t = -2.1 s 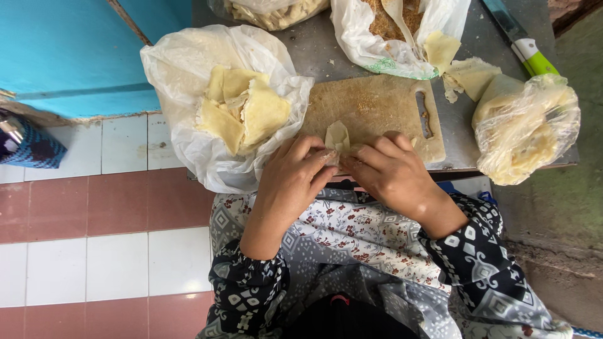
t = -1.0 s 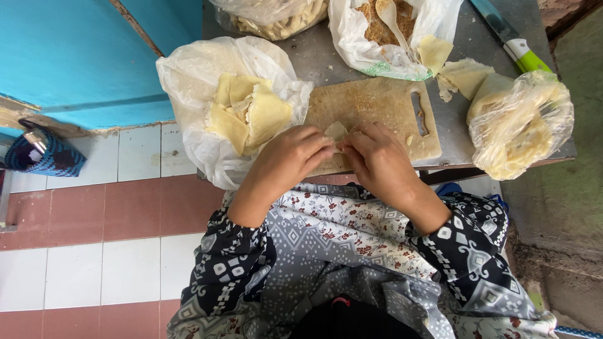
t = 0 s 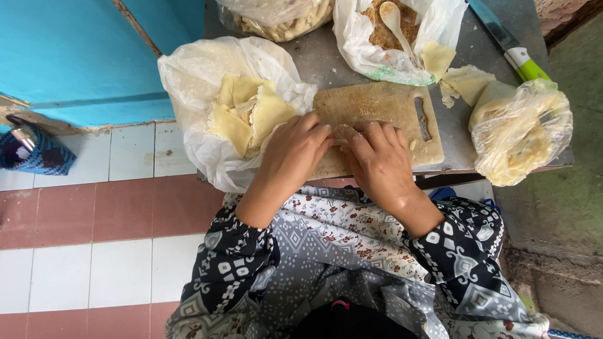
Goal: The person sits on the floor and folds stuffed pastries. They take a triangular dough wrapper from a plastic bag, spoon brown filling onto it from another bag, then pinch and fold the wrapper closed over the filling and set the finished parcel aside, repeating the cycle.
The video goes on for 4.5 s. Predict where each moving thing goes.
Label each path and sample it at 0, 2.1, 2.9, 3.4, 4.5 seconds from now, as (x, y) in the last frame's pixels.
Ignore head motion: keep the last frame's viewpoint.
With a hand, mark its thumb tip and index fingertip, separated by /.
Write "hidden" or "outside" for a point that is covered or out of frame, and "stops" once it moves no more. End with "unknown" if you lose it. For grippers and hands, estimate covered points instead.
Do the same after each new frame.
triangular dough wrapper: hidden hidden hidden (321, 100) (398, 94)
left hand: (330, 142)/(324, 133) (216, 116)/(210, 109) (240, 112)/(239, 113) (318, 103)/(329, 103) (237, 100)/(233, 85)
right hand: (346, 151)/(344, 131) outside (279, 107)/(297, 47) (331, 105)/(351, 45) (413, 86)/(420, 61)

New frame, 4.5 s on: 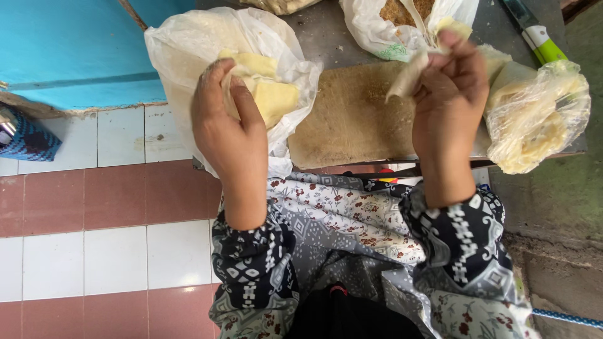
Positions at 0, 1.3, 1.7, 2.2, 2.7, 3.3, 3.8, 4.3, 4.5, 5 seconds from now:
triangular dough wrapper: (411, 75) (367, 122) (350, 128) (346, 132) (352, 127) (341, 136) (350, 133) (351, 134) (355, 140) (418, 120)
left hand: (235, 80)/(230, 64) (358, 110)/(354, 109) (332, 121)/(327, 115) (330, 133)/(321, 118) (330, 130)/(324, 124) (330, 135)/(320, 137) (331, 135)/(321, 137) (330, 134)/(321, 139) (334, 133)/(326, 134) (407, 102)/(393, 109)
right hand: (428, 66)/(438, 38) (423, 158)/(411, 122) (391, 129)/(379, 113) (383, 143)/(355, 110) (408, 125)/(376, 99) (363, 138)/(337, 113) (382, 124)/(368, 104) (374, 122)/(360, 110) (389, 118)/(382, 116) (469, 153)/(458, 125)

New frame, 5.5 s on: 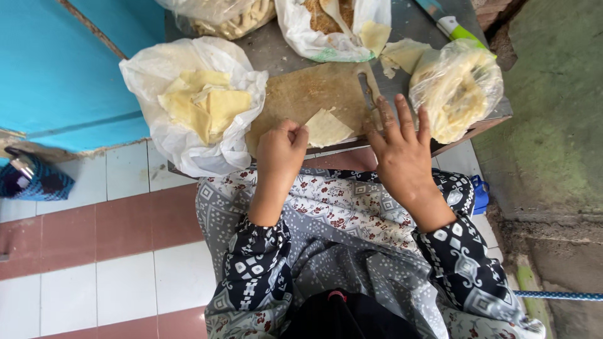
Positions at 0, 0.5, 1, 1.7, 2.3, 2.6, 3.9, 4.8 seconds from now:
triangular dough wrapper: (326, 128) (326, 129) (326, 129) (320, 131) (320, 131) (322, 132) (316, 123) (313, 122)
cream plastic spoon: (336, 14) (336, 14) (336, 14) (336, 14) (336, 14) (334, 9) outside (355, 24)
left hand: (306, 126)/(301, 134) (313, 134)/(302, 123) (311, 133)/(302, 124) (301, 132)/(292, 131) (297, 133)/(291, 135) (299, 135)/(291, 138) (299, 132)/(291, 132) (294, 131)/(291, 129)
right hand: (379, 145)/(367, 122) (353, 120)/(336, 107) (364, 116)/(343, 105) (426, 160)/(410, 141) (473, 136)/(467, 101) (348, 30)/(348, 27) (360, 17)/(365, 12) (372, 31)/(378, 24)

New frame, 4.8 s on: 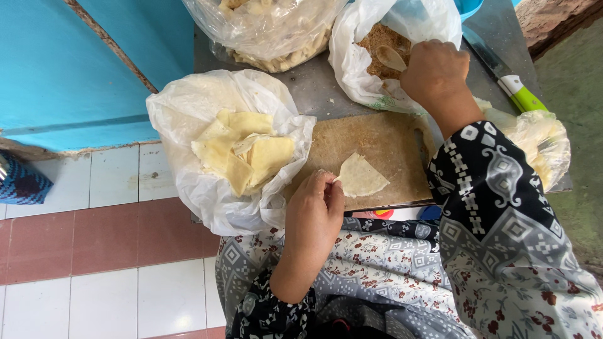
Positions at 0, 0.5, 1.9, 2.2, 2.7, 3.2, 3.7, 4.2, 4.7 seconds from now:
triangular dough wrapper: (360, 176) (360, 176) (361, 181) (360, 180) (355, 175) (353, 176) (351, 177) (351, 172) (349, 170)
cream plastic spoon: (396, 61) (386, 46) (375, 188) (398, 62) (411, 75) stops
left hand: (337, 183)/(333, 180) (335, 185)/(332, 178) (342, 186)/(342, 179) (345, 196)/(353, 181) (351, 189)/(345, 178) (353, 191)/(352, 177) (349, 208)/(348, 192) (346, 183)/(340, 174) (343, 184)/(338, 176)
right hand: (414, 71)/(421, 64) (398, 38)/(402, 41) (397, 207)/(391, 188) (416, 113)/(412, 73) (373, 176)/(382, 167) (365, 185)/(365, 174) (364, 188)/(364, 180) (355, 190)/(361, 184) (359, 192)/(358, 180)

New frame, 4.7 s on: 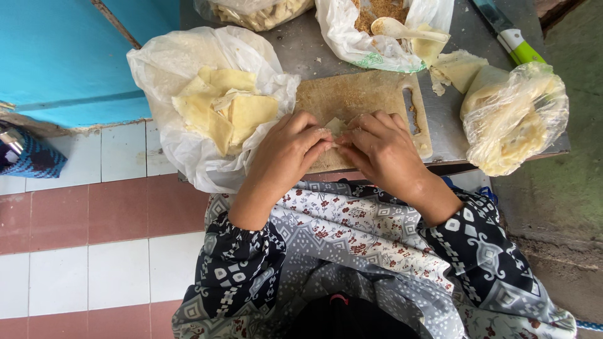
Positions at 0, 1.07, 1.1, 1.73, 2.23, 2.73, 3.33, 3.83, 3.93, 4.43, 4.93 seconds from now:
triangular dough wrapper: (334, 132) (339, 128) (339, 128) (339, 115) (320, 61) hidden hidden hidden hidden hidden hidden
triangular dough wrapper: hidden hidden hidden hidden hidden hidden (263, 106) (314, 86) (313, 81) (315, 103) (309, 102)
left hand: (328, 146)/(324, 138) (324, 154)/(323, 130) (325, 153)/(323, 130) (320, 113)/(307, 69) (99, 105)/(89, 70) (139, 101)/(144, 98) (215, 107)/(221, 119) (297, 95)/(315, 89) (302, 97)/(322, 94) (308, 109)/(314, 112) (306, 109)/(308, 99)
right hand: (345, 155)/(344, 142) (356, 143)/(348, 116) (354, 141)/(348, 116) (349, 125)/(351, 68) (335, 65)/(325, 12) unknown

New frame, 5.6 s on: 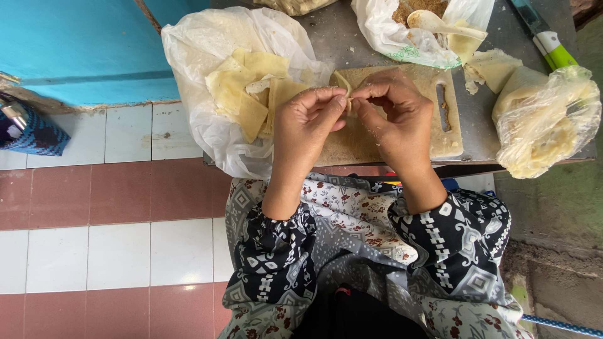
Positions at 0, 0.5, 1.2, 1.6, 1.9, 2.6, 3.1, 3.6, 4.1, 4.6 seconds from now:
triangular dough wrapper: (344, 92) (371, 95) (385, 176) (401, 250) (409, 292) (390, 277) (410, 282) (406, 287) (398, 275) (399, 277)
left hand: (341, 99)/(346, 92) (362, 108)/(368, 102) (375, 194)/(375, 181) (390, 247)/(382, 231) (399, 285)/(396, 274) (387, 290)/(388, 270) (398, 291)/(388, 269) (396, 293)/(403, 283) (392, 291)/(398, 282) (388, 284)/(393, 266)
right hand: (358, 103)/(357, 93) (384, 98)/(386, 92) (388, 186)/(390, 174) (427, 237)/(416, 216) (431, 282)/(425, 261) (421, 302)/(420, 283) (428, 287)/(425, 280) (414, 307)/(415, 293) (419, 300)/(422, 288) (421, 308)/(420, 300)

